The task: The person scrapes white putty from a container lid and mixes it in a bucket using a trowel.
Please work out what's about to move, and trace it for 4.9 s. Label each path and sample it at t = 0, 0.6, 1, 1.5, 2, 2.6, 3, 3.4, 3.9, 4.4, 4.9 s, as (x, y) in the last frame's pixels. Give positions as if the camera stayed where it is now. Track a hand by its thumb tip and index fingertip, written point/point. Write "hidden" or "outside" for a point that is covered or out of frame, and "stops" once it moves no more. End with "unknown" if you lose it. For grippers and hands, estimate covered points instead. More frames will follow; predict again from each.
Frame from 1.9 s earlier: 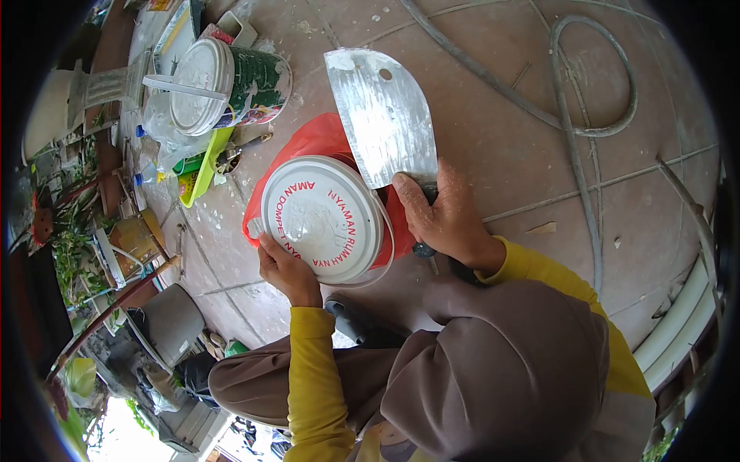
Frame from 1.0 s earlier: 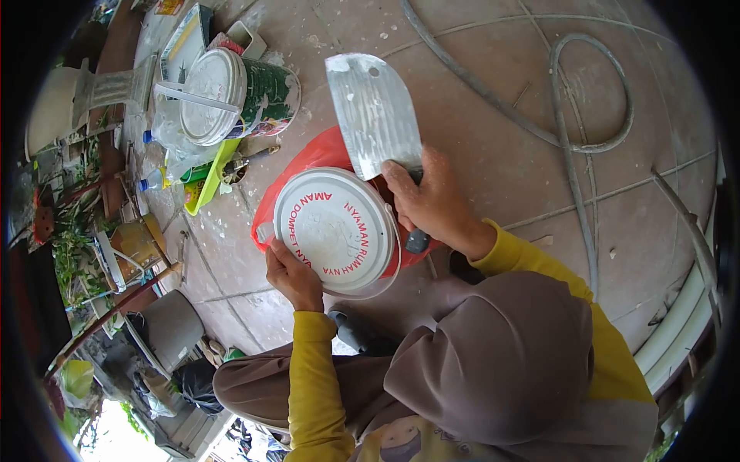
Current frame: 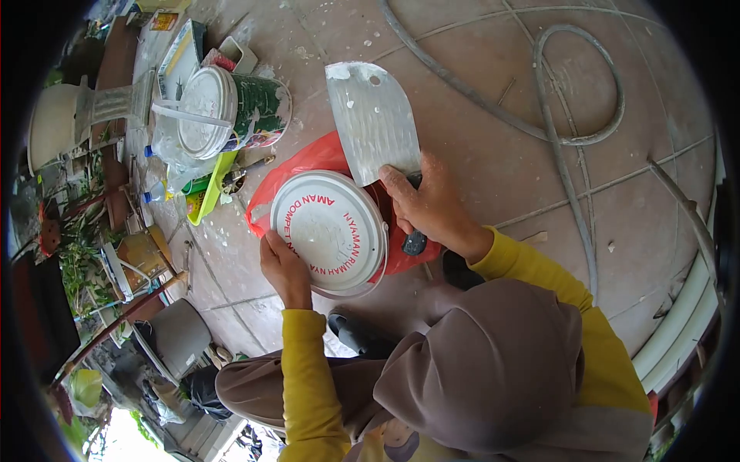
metal cleaver with black handle: (382, 139) (367, 131) (383, 152) (365, 137) (374, 141) (379, 136) (388, 140) (381, 130) (383, 139) (381, 130) (394, 126)
paint pail with red-lettered white lid: (328, 231) (327, 225) (334, 230) (330, 224) (330, 225) (335, 227) (343, 233) (339, 229) (332, 225) (331, 218) (331, 213)
red plastic bag: (312, 159) (312, 155) (313, 160) (307, 155) (307, 155) (308, 157) (313, 160) (311, 156) (308, 148) (311, 140) (314, 134)
left hand: (267, 232)/(284, 233) (264, 228)/(282, 224) (269, 220)/(285, 219) (269, 219)/(283, 218) (269, 219)/(284, 214) (272, 217)/(287, 220) (277, 210)/(288, 211) (286, 241)/(298, 231) (270, 224)/(281, 213) (270, 217)/(280, 202) (269, 207)/(280, 195)
right hand: (384, 175)/(387, 177) (379, 159)/(378, 165) (397, 174)/(398, 176) (383, 161)/(390, 164) (387, 156)/(395, 164) (382, 165)/(387, 171) (391, 173)/(394, 182) (385, 164)/(392, 173) (393, 172)/(403, 181) (395, 166)/(402, 177) (399, 164)/(406, 176)

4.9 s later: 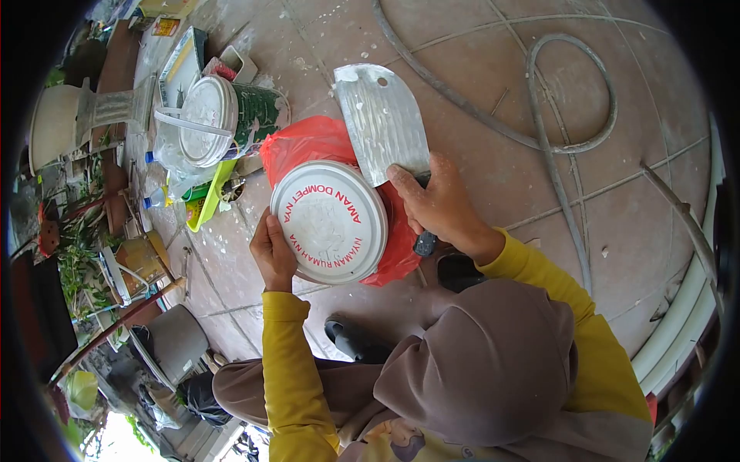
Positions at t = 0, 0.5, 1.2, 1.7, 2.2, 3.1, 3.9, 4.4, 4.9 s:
metal cleaver with black handle: (388, 139) (386, 159) (380, 141) (368, 137) (381, 140) (361, 118) (405, 128) (417, 136) (416, 144)
paint pail with red-lettered white lid: (328, 222) (316, 225) (313, 217) (311, 215) (312, 216) (313, 209) (332, 202) stops
red plastic bag: (312, 144) (309, 145) (304, 137) (301, 136) (304, 136) (295, 132) (330, 121) (335, 119) (338, 118)
left hand: (268, 215)/(279, 204) (261, 211)/(260, 204) (263, 206)/(263, 200) (259, 207)/(260, 202) (259, 207)/(262, 201) (258, 206)/(264, 203) (277, 175)/(282, 172) (273, 191)/(277, 190) (275, 187)/(279, 185)
right hand: (393, 175)/(400, 186) (382, 195)/(388, 199) (378, 174)/(382, 181) (368, 174)/(377, 162) (376, 170)/(379, 179) (355, 149)/(362, 163) (408, 163)/(411, 175) (410, 165)/(408, 179) (410, 162)/(416, 173)

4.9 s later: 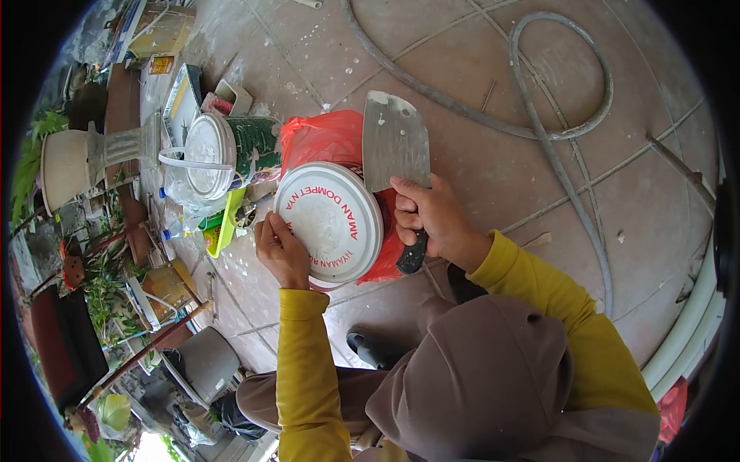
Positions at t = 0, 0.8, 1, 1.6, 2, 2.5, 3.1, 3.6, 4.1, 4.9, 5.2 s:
metal cleaver with black handle: (398, 157) (377, 130) (393, 141) (386, 127) (373, 120) (383, 135) (382, 132) (379, 112) (398, 131) (380, 116) (387, 116)
paint pail with red-lettered white lid: (330, 223) (324, 216) (331, 216) (328, 211) (325, 207) (326, 211) (325, 208) (329, 207) (331, 208) (333, 211) (337, 210)
red plastic bag: (325, 141) (309, 135) (321, 133) (317, 127) (309, 126) (316, 129) (319, 124) (323, 124) (334, 124) (328, 132) (333, 131)
left hand: (274, 214)/(279, 211) (271, 212)/(280, 215) (277, 205)/(285, 209) (277, 201)/(274, 198) (293, 208)/(272, 198) (282, 194)/(274, 187) (282, 185)/(274, 174) (279, 193)/(273, 187) (283, 202)/(279, 192) (287, 193)/(282, 178) (291, 190)/(284, 174)
right hand: (393, 176)/(402, 186) (376, 168)/(384, 185) (394, 170)/(402, 190) (389, 156)/(395, 168) (379, 153)/(386, 162) (389, 172)/(396, 185) (391, 166)/(399, 180) (376, 140)/(380, 155) (400, 164)/(402, 179) (388, 151)/(392, 161) (391, 151)/(395, 157)

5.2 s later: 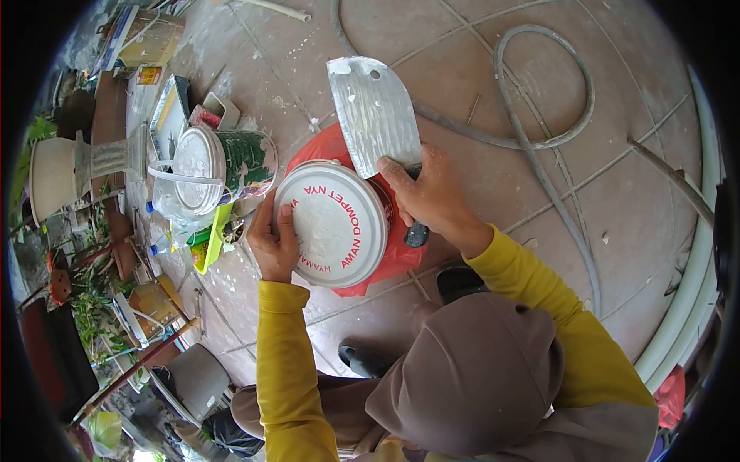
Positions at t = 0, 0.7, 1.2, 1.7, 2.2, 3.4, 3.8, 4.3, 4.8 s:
metal cleaver with black handle: (380, 132) (388, 129) (396, 144) (395, 138) (408, 146) (408, 146) (401, 141) (410, 143) (424, 153)
paint pail with red-lettered white lid: (331, 224) (334, 221) (335, 226) (338, 227) (342, 229) (339, 231) (339, 231) (339, 231) (347, 233)
red plastic bag: (326, 146) (329, 142) (333, 146) (340, 148) (344, 150) (342, 151) (342, 151) (342, 151) (354, 151)
left hand: (284, 204)/(276, 189) (286, 201)/(275, 192) (281, 195)/(282, 195) (283, 191)/(282, 191) (288, 191)/(288, 194) (282, 192)/(285, 205) stops
right hand: (384, 166)/(387, 172) (386, 158)/(389, 169) (397, 179)/(401, 185) (392, 175)/(396, 182) (401, 182)/(408, 189) (398, 184)/(399, 192) (395, 183)/(401, 180) (400, 187)/(403, 192) (413, 184)/(414, 201)

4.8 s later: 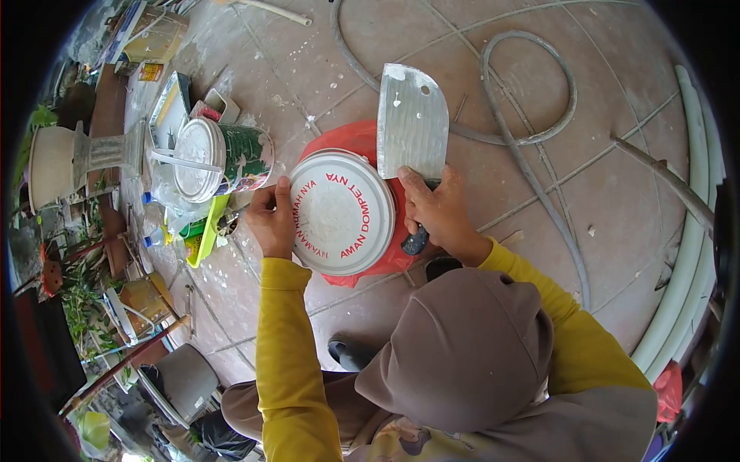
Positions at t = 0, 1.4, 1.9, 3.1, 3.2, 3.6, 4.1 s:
metal cleaver with black handle: (413, 139) (423, 132) (423, 135) (403, 131) (406, 125) (409, 122) (435, 117)
paint pail with red-lettered white lid: (340, 214) (344, 202) (344, 203) (339, 195) stops
red plastic bag: (349, 137) (364, 130) (362, 127) (345, 127) stops
right hand: (402, 166)/(403, 183) (415, 168)/(416, 177) (413, 163)/(421, 170) (405, 167)/(406, 159) (404, 165)/(405, 160) (393, 165)/(406, 169) (399, 159)/(411, 171)

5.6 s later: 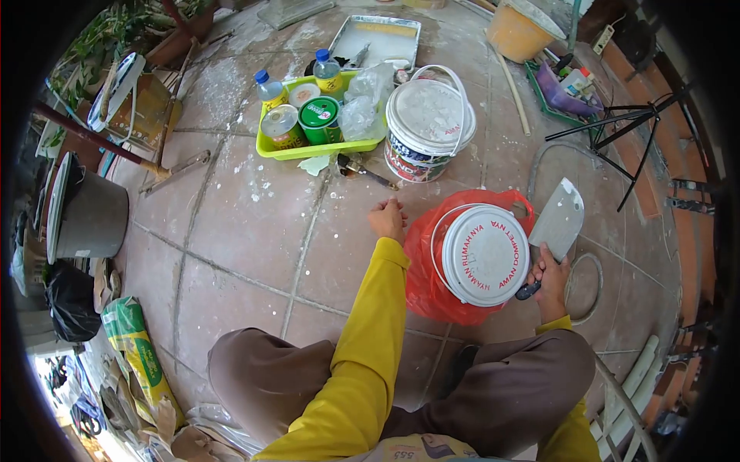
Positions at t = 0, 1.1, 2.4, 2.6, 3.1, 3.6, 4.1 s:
metal cleaver with black handle: (555, 231) (435, 105) (436, 124) stops
worn paintbrush: (369, 174) (369, 174) (362, 175) (360, 173) (366, 163) (371, 155) (371, 155)
clear plastic seal strip: (391, 196) (333, 180) (331, 167) (330, 167) (353, 176) (325, 180) (326, 170)
left hand: (393, 196)/(395, 200) (339, 187)/(333, 189) (335, 172)/(327, 173) (332, 174)/(329, 175) (355, 180)/(355, 181) (331, 185)/(327, 188) (318, 172)/(318, 181)
right hand: (546, 244)/(548, 251) (426, 143)/(437, 109) (382, 180)/(384, 178) (378, 174)/(380, 169) (367, 145)/(371, 141) (369, 232)/(357, 218) (470, 301)/(461, 264)

